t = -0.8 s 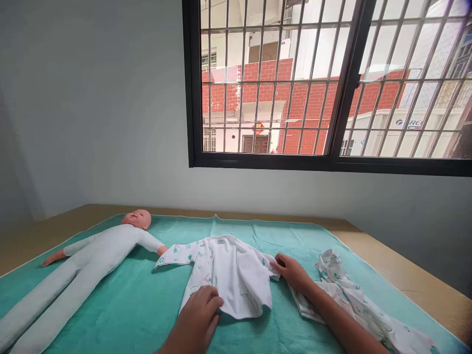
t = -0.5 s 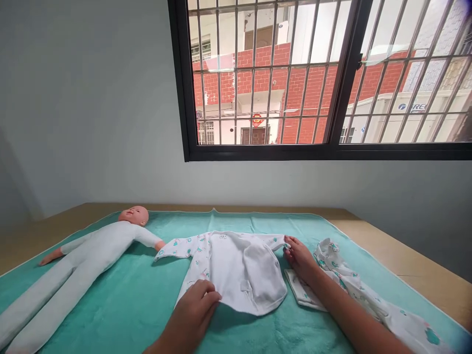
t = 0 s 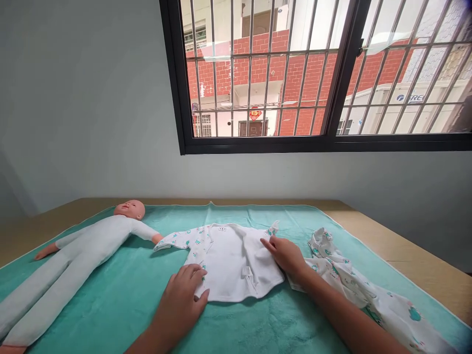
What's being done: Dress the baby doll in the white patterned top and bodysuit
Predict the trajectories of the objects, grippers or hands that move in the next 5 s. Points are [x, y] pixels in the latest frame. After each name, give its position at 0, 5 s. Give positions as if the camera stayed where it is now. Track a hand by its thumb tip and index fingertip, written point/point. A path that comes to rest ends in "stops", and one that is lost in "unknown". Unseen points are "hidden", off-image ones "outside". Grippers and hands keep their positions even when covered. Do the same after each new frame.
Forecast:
baby doll with white cloth body: [94, 244] [232, 248]
white patterned baby top: [230, 260] [193, 269]
right hand: [263, 239]/[272, 250] [250, 225]/[239, 215]

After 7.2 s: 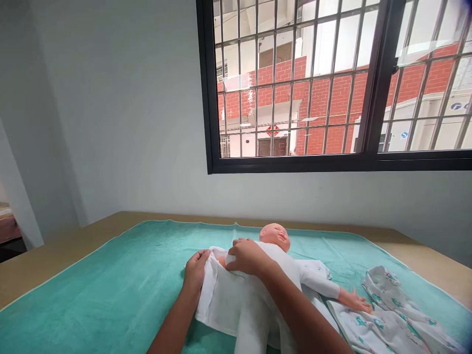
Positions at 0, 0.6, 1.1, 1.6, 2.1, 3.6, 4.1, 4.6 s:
baby doll with white cloth body: [267, 281] [265, 285] [255, 289] [254, 288] [260, 286] [249, 300] [248, 293] [246, 291]
left hand: [212, 249]/[213, 254] [219, 250]/[219, 255] [225, 251]/[224, 254] [229, 254]/[229, 257] [236, 268]/[233, 259] [211, 266]/[213, 258] [180, 273]/[185, 275] unknown
right hand: [230, 264]/[236, 267] [246, 259]/[246, 254] [232, 263]/[232, 256] [236, 260]/[234, 257] [284, 273]/[286, 280] [269, 299]/[262, 271] [268, 301]/[262, 273] [267, 311]/[261, 273]

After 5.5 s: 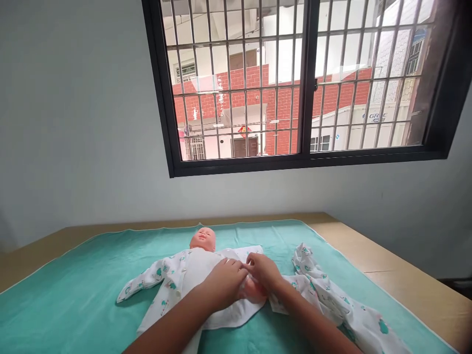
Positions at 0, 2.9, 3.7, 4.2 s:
baby doll with white cloth body: [196, 280] [197, 294] [192, 284] [190, 291]
white patterned baby top: [181, 280] [196, 285] stops
right hand: [248, 267]/[250, 268] [204, 267]/[196, 258] [202, 248]/[207, 253] [201, 238]/[202, 245]

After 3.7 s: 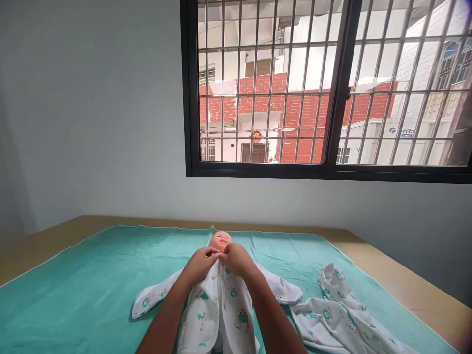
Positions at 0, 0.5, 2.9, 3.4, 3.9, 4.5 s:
baby doll with white cloth body: [219, 300] [224, 325] stops
white patterned baby top: [219, 295] [218, 296] [225, 305] stops
white patterned baby pants: [344, 317] [344, 317] [267, 272] [247, 341] [259, 329] [215, 331]
left hand: [219, 255]/[224, 257] [217, 249]/[218, 251] [203, 235]/[203, 229] [234, 278]/[217, 301] unknown
right hand: [221, 256]/[228, 262] [221, 245]/[221, 252] [290, 256]/[283, 258] [298, 340]/[297, 325] [306, 238]/[307, 265] outside/[251, 349]

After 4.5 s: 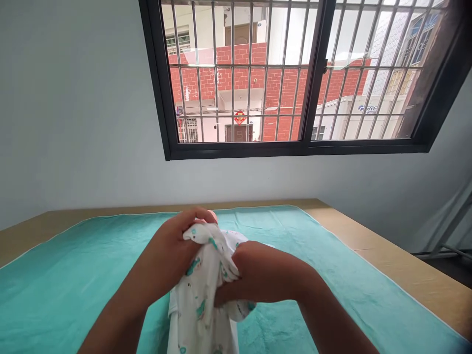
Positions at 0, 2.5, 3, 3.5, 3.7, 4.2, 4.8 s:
white patterned baby pants: [205, 290] outside outside outside outside outside outside
left hand: [208, 238]/[212, 234] [219, 279]/[213, 300] outside outside outside outside outside
right hand: [219, 304]/[229, 293] outside/[178, 316] outside unknown

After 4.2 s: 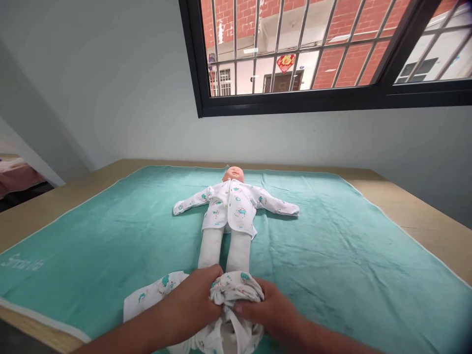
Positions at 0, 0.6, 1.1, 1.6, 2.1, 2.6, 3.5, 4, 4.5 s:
white patterned baby pants: [227, 307] [228, 315] [228, 318] [229, 310] [236, 296] [237, 294] [229, 287] [243, 270] [251, 271]
left hand: [224, 303]/[225, 297] [214, 315]/[230, 293] [217, 333]/[228, 309] [224, 309]/[220, 317] [237, 287]/[238, 296] [241, 309]/[241, 282] [228, 284]/[228, 269] unknown
right hand: [234, 309]/[228, 298] [239, 325]/[236, 302] [242, 320]/[238, 295] [244, 320]/[238, 303] [254, 298]/[237, 277] [257, 296]/[239, 277] [255, 313]/[245, 284] [264, 268]/[258, 247] [268, 264]/[261, 248]

